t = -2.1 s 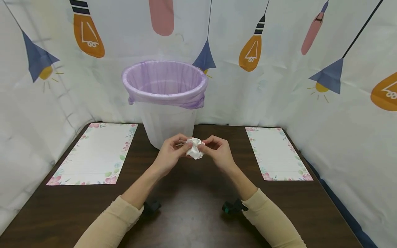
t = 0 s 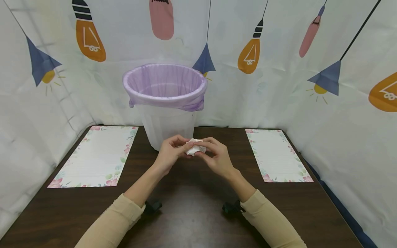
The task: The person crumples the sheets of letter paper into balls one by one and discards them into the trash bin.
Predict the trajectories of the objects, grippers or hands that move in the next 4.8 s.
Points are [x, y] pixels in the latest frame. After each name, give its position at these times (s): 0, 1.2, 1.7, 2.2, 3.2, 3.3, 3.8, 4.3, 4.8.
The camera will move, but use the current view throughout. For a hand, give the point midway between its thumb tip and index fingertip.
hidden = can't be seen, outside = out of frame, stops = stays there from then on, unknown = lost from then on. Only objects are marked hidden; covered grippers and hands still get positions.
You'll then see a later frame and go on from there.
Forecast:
crumpled white paper ball: [195, 147] [212, 123] [212, 99] [202, 77] [184, 93] stops
left hand: [185, 145] [122, 99] [112, 81] [118, 82] [118, 82] [118, 82] [114, 87] [129, 113] [149, 136]
right hand: [189, 151] [209, 127] [208, 103] [197, 80] [184, 73] [187, 74] [215, 99] [240, 127] [255, 144]

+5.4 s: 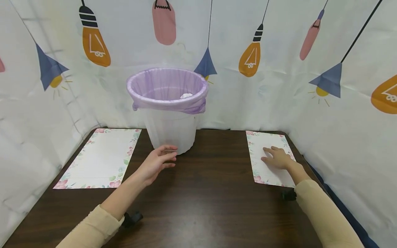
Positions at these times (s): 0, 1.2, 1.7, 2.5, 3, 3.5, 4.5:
floral-bordered letter paper: [272, 158] [241, 173] [221, 181] [220, 183] [216, 179] [214, 180] [215, 172]
left hand: [170, 152] [191, 170] [193, 177] [186, 180] [186, 180] [187, 178] [178, 165]
right hand: [259, 154] [237, 164] [228, 168] [238, 167] [234, 162] [231, 154] [242, 152]

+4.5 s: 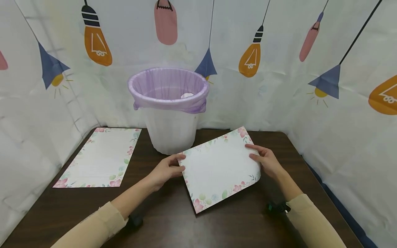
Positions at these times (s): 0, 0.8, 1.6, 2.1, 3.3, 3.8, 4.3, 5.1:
floral-bordered letter paper: [219, 169] [216, 167] [208, 172] [203, 173] [211, 167] [210, 167] [208, 170] [203, 169]
left hand: [179, 164] [178, 165] [182, 163] [182, 161] [192, 163] [193, 160] [193, 160] [189, 158]
right hand: [242, 151] [240, 146] [217, 156] [213, 161] [210, 155] [210, 154] [210, 152] [209, 165]

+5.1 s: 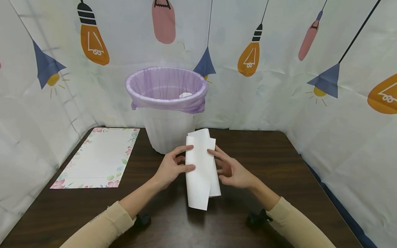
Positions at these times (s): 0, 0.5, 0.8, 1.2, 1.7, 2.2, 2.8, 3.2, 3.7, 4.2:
floral-bordered letter paper: [202, 169] [200, 169] [200, 170] [200, 172] [200, 172] [204, 169] [205, 162] [202, 162] [199, 159] [198, 154]
left hand: [188, 158] [188, 159] [189, 160] [192, 162] [193, 162] [193, 166] [193, 160] [192, 161] [187, 158] [188, 156]
right hand: [208, 165] [205, 169] [203, 168] [203, 168] [202, 168] [205, 165] [206, 163] [203, 162] [199, 160] [199, 160]

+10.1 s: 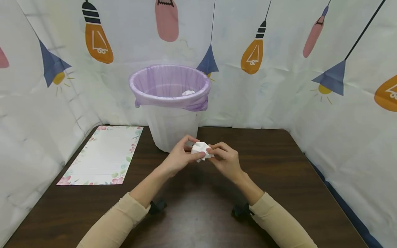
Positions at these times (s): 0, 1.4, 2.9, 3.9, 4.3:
floral-bordered letter paper: [201, 151] [201, 143] [197, 143] stops
left hand: [196, 149] [193, 142] stops
right hand: [200, 155] [200, 147] [195, 149] [194, 148] [192, 149]

